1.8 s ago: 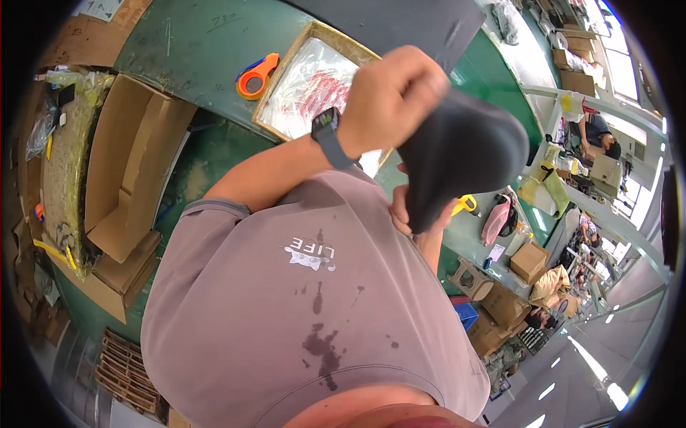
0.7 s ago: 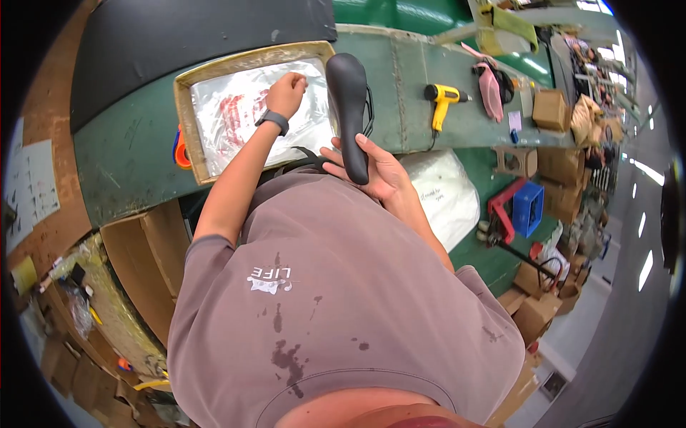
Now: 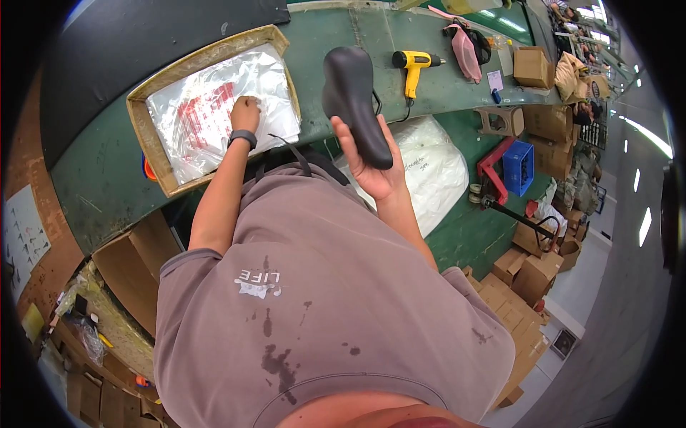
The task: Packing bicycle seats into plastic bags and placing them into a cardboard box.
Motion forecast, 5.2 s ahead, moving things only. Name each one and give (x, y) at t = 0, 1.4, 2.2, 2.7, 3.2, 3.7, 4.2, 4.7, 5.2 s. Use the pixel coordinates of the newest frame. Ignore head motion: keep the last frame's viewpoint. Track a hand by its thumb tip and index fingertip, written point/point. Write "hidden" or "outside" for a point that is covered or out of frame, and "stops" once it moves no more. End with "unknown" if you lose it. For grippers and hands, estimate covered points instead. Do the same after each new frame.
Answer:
black bicycle seat: (354, 98) (323, 54) (189, 107) (114, 160) (120, 209) (89, 167) (88, 174) stops
clear plastic bag: (220, 112) (216, 107) (181, 131) (124, 170) (120, 190) (98, 160) (89, 168) stops
left hand: (252, 96)/(253, 99) (225, 117)/(229, 113) (203, 148)/(205, 137) (117, 208)/(120, 198) (79, 249)/(81, 241) (90, 185)/(93, 178) (189, 56)/(170, 45) (263, 42)/(251, 40) (263, 41)/(252, 34)
right hand: (382, 116)/(350, 117) (366, 53)/(296, 72) (200, 161)/(197, 136) (143, 220)/(137, 198) (159, 205)/(122, 164) (133, 223)/(111, 204) (314, 79)/(320, 65) outside outside

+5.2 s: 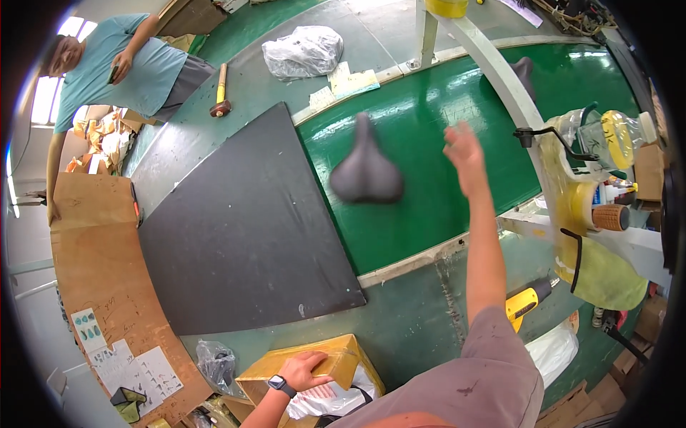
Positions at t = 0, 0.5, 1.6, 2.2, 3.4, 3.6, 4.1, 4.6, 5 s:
black bicycle seat: (366, 171) (363, 189) (363, 189) (386, 190) (373, 343) (318, 334) (243, 335) (237, 344) (237, 344)
black bicycle seat: (522, 75) (485, 86) (407, 349) (400, 374) (400, 374) (400, 374) (400, 374) (417, 353) (378, 373)
clear plastic bag: (327, 398) (327, 398) (327, 398) (327, 398) (307, 417) (295, 387) (238, 340) stops
clear plastic bag: hidden hidden hidden hidden hidden hidden (403, 318) (300, 409) (228, 423)
left hand: (333, 377)/(325, 354) (333, 378)/(325, 355) (336, 367)/(320, 350) (369, 385)/(360, 382) outside outside/(271, 426) (236, 379)/(225, 372) (269, 405)/(271, 401) outside
right hand: (455, 140)/(460, 122) (499, 89)/(501, 91) (419, 362)/(424, 341) (403, 272)/(408, 239) outside/(329, 423) outside (406, 346)/(409, 342) (428, 319)/(459, 308) (401, 391)/(432, 373)

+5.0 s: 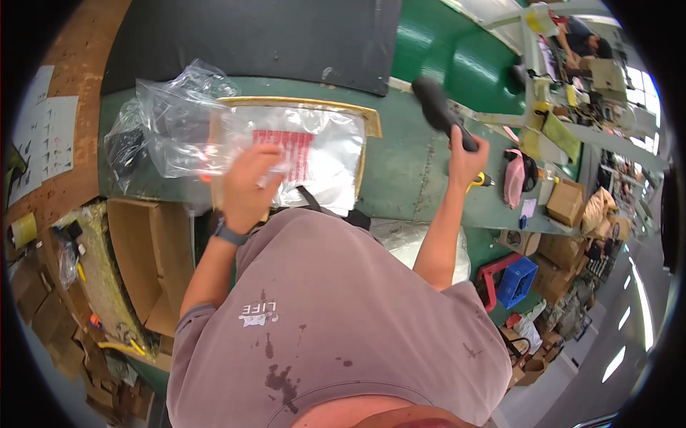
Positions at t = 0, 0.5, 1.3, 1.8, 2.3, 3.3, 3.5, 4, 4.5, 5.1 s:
black bicycle seat: (439, 110) (403, 162) (394, 210) (290, 185) (358, 165) (344, 154) (330, 143) (349, 155) (329, 130) (308, 48)
clear plastic bag: (198, 128) (274, 183) (280, 164) (240, 219) (269, 174) (281, 166) (267, 179) (247, 210) (330, 123) (317, 42)
left hand: (278, 176)/(276, 163) (394, 313)/(427, 283) (325, 167)/(324, 163) (217, 180)/(227, 161) (270, 170)/(239, 164) (266, 170)/(271, 178) (258, 179)/(250, 188) (182, 187)/(194, 183) (267, 228)/(278, 220) (282, 63)/(281, 54)
right hand: (453, 132)/(468, 134) (441, 232)/(392, 207) (369, 249)/(384, 232) (317, 239)/(300, 204) (367, 202)/(353, 172) (344, 218)/(336, 182) (334, 208)/(328, 178) (343, 217)/(323, 201) (332, 192)/(368, 147) (410, 134)/(416, 109)

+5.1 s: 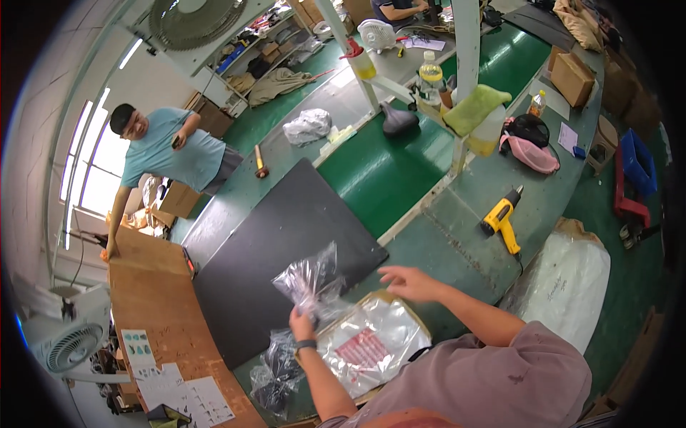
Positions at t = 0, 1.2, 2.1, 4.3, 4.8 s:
black bicycle seat: (311, 289) (301, 331) stops
black bicycle seat: (399, 121) (358, 219) (387, 254) stops
black bicycle seat: hidden (448, 108) (436, 272) (332, 309) (356, 308)
clear plastic bag: (311, 281) (301, 328) stops
clear plastic bag: (370, 345) (370, 345) (370, 345) (338, 346) (336, 306)
left hand: (307, 310)/(303, 305) (329, 295)/(321, 295) (327, 286)/(323, 287) (319, 368)/(323, 366) (298, 325)/(304, 320)
right hand: (391, 291)/(382, 269) (445, 117)/(446, 119) (437, 282)/(438, 283) (354, 377)/(343, 362) (385, 331)/(370, 297)

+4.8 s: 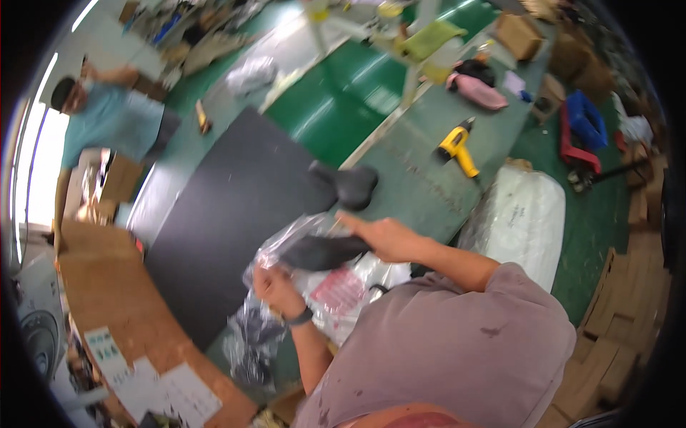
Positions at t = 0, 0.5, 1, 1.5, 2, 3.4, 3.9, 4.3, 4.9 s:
black bicycle seat: (352, 185) (349, 188) (398, 217) (423, 239) (325, 250) (324, 286) (330, 237) (261, 268) (254, 270)
black bicycle seat: (319, 253) (265, 268) (231, 292) stops
black bicycle seat: hidden hidden hidden hidden (356, 54) (356, 54) (356, 54) (356, 54) (340, 61)
clear plastic bag: (300, 251) (267, 266) (228, 290) stops
clear plastic bag: hidden (338, 281) (338, 281) (334, 286) (326, 311) (322, 354) (321, 263) (259, 269) (254, 268)
left hand: (273, 262)/(278, 256) (233, 296)/(238, 292) (362, 262)/(355, 266) (348, 264)/(354, 263) (328, 314)/(333, 314) (294, 376)/(291, 369) (340, 315)/(339, 301) (263, 281)/(250, 280) (296, 251)/(295, 252)
right hand: (368, 252)/(346, 216) (314, 189)/(320, 156) (416, 235)/(422, 217) (429, 256)/(431, 255) (364, 294)/(346, 278) (364, 333)/(348, 323) (350, 278)/(343, 257) (347, 190)/(344, 178) (352, 70)/(345, 54)

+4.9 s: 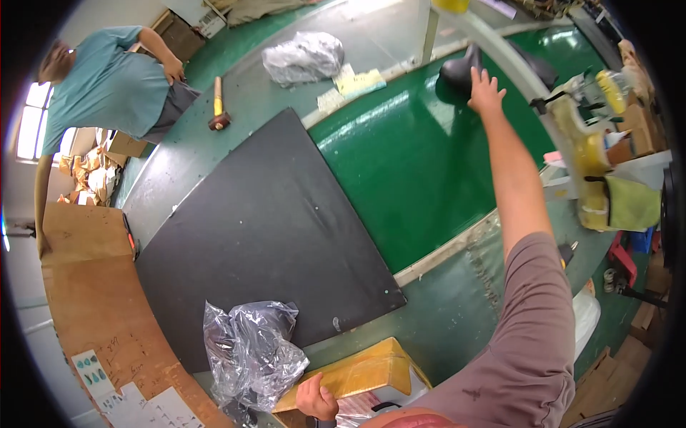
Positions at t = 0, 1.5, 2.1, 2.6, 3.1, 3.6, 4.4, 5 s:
black bicycle seat: (461, 73) (448, 342) stops
black bicycle seat: (538, 68) (538, 68) (536, 73) (621, 217) (528, 402) (464, 415) outside outside
clear plastic bag: (364, 407) (364, 407) (364, 407) (364, 407) (364, 407) (364, 407) (360, 415) outside
left hand: (325, 385)/(322, 375) (360, 373)/(348, 369) (402, 365)/(380, 367) (448, 352)/(428, 350) (517, 390)/(496, 369) (409, 377)/(402, 373) (363, 417)/(368, 410) outside
right hand: (477, 97)/(474, 68) (557, 230)/(557, 220) (523, 80)/(518, 85) (607, 228)/(609, 217) (533, 339)/(535, 312) (496, 397)/(500, 372) outside/(464, 418) outside

